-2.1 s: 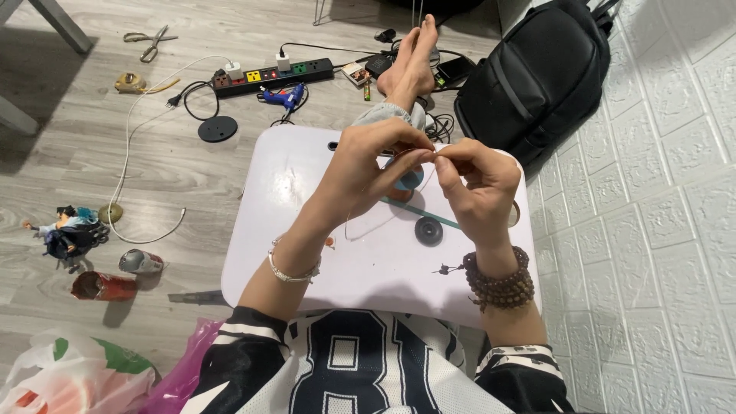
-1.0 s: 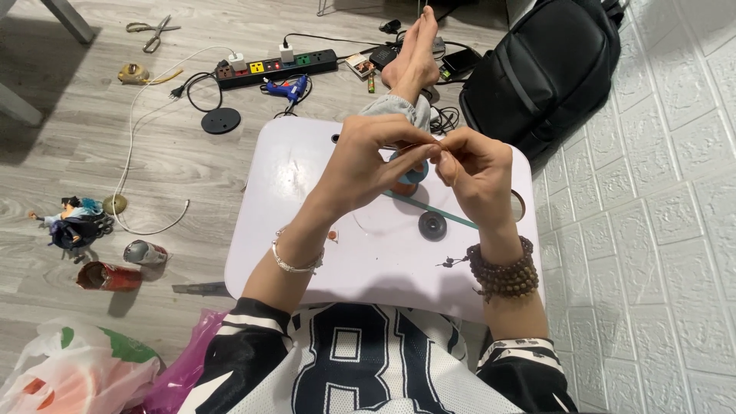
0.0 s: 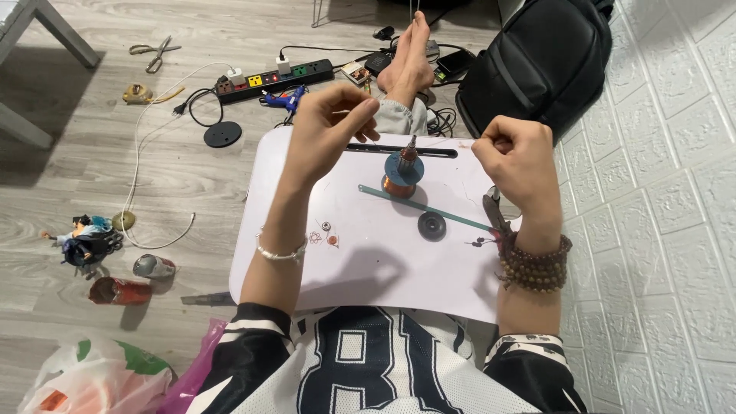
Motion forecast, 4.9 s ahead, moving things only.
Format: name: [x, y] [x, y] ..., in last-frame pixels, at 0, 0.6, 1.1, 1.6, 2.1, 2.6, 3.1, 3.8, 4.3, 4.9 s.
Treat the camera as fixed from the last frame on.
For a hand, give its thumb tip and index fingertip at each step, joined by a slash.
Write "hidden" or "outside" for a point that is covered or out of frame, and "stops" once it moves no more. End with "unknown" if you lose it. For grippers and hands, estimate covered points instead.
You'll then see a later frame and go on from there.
thin copper wire strand: [425, 132] [439, 166] [436, 170] [441, 175] [444, 178] [444, 183] [443, 181] [388, 149] [370, 167] [374, 168]
left hand: [378, 104]/[378, 105] [385, 152]/[383, 147] [382, 153]/[383, 155] [373, 160]/[380, 149] [415, 188]/[406, 143] [410, 191]/[405, 141] [421, 187]/[409, 137] [354, 129]/[379, 130] [343, 161]/[361, 178] [352, 176]/[367, 168]
right hand: [481, 145]/[481, 155] [472, 183]/[476, 193] [464, 190]/[468, 202] [474, 196]/[477, 207] [472, 198]/[476, 209] [472, 204]/[477, 217] [468, 205]/[469, 215] [434, 190]/[432, 198] [440, 199]/[441, 206] [443, 199]/[441, 206]

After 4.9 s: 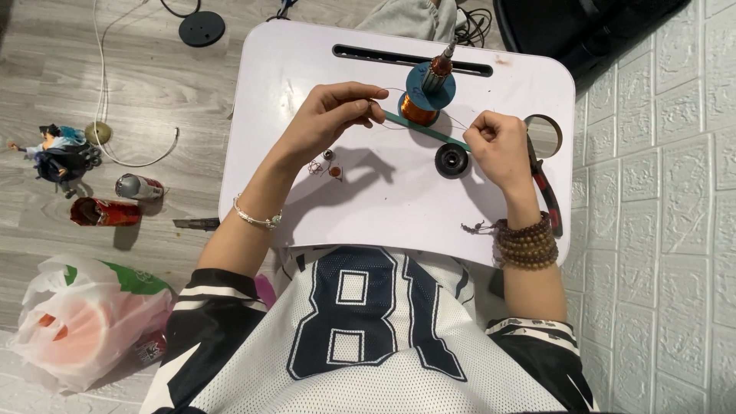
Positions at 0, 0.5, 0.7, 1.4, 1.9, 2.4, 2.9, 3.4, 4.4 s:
thin copper wire strand: [391, 92] [399, 132] [400, 130] [392, 126] [390, 117] [387, 77] [409, 126] [422, 135] [416, 147]
left hand: [363, 103]/[383, 92] [384, 116]/[401, 98] [383, 110]/[400, 94] [371, 104]/[379, 66] [372, 103]/[380, 65] [376, 100]/[386, 87] [389, 119]/[414, 106] [388, 124]/[394, 118] [405, 136]/[406, 135]
right hand: [472, 134]/[468, 143] [470, 134]/[467, 141] [469, 133]/[467, 142] [465, 134]/[463, 140] [463, 134]/[460, 139] [471, 130]/[465, 137] [467, 135]/[464, 143] [460, 142]/[458, 151] [425, 165]/[428, 174]

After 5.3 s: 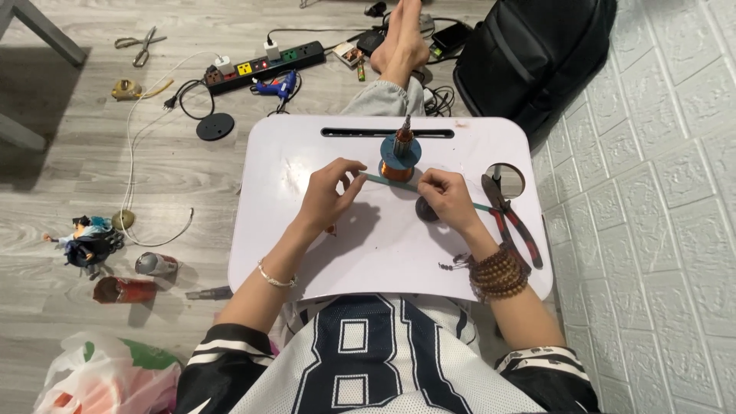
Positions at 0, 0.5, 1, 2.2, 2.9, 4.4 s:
thin copper wire strand: [391, 182] [427, 149] [431, 150] [428, 137] [360, 183] [384, 194]
left hand: [364, 174]/[366, 165] [365, 174]/[369, 169] [366, 175]/[369, 170] [368, 179]/[370, 172] [344, 161]/[341, 142] [373, 198]/[370, 197]
right hand: [417, 186]/[416, 194] [443, 172]/[436, 179] [457, 167]/[450, 174] [458, 162]/[452, 170] [389, 228]/[388, 234] [398, 199]/[396, 202]

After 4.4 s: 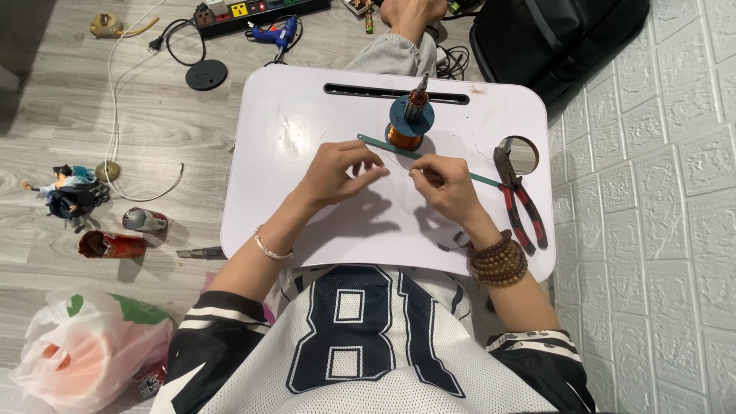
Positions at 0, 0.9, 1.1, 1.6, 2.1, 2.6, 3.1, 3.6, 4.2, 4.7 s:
thin copper wire strand: [397, 163] [366, 163] [335, 177] [333, 178] [342, 172] [337, 148] [328, 136] [327, 138] [322, 141] [321, 138]
left hand: [385, 167]/[382, 166] [391, 169]/[394, 165] [391, 166]/[392, 164] [391, 161]/[393, 161] [394, 165]/[397, 161] [390, 165]/[392, 163] stops
right hand: [412, 170]/[409, 174] [400, 172]/[396, 175] [398, 175]/[395, 178] [398, 171]/[393, 174] [400, 171]/[393, 174] [402, 168]/[395, 171] [403, 168]/[398, 164] stops

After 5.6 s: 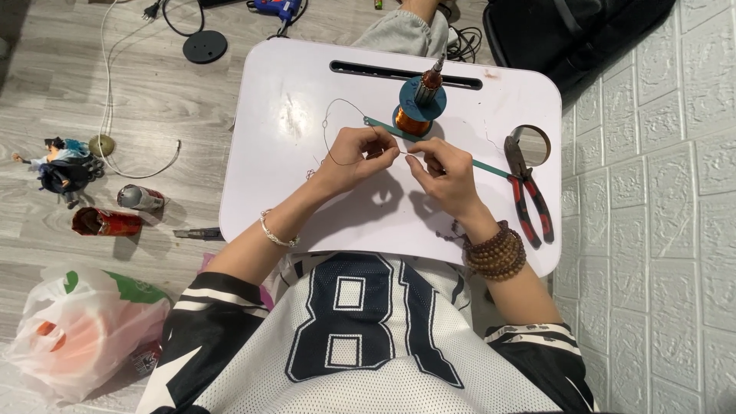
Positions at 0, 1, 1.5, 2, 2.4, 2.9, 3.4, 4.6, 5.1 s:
thin copper wire strand: [325, 118] [324, 124] [339, 140] [320, 131] [339, 146] [344, 160] [336, 164] [353, 158] [354, 156]

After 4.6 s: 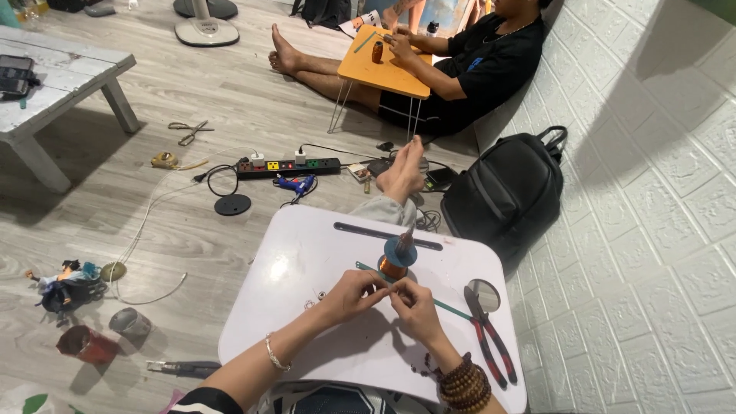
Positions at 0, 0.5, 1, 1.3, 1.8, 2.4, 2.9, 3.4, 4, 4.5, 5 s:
thin copper wire strand: [345, 293] [346, 292] [341, 285] [334, 257] [332, 267] [330, 272] [333, 298] [344, 291] [339, 283] [332, 282] [340, 295]

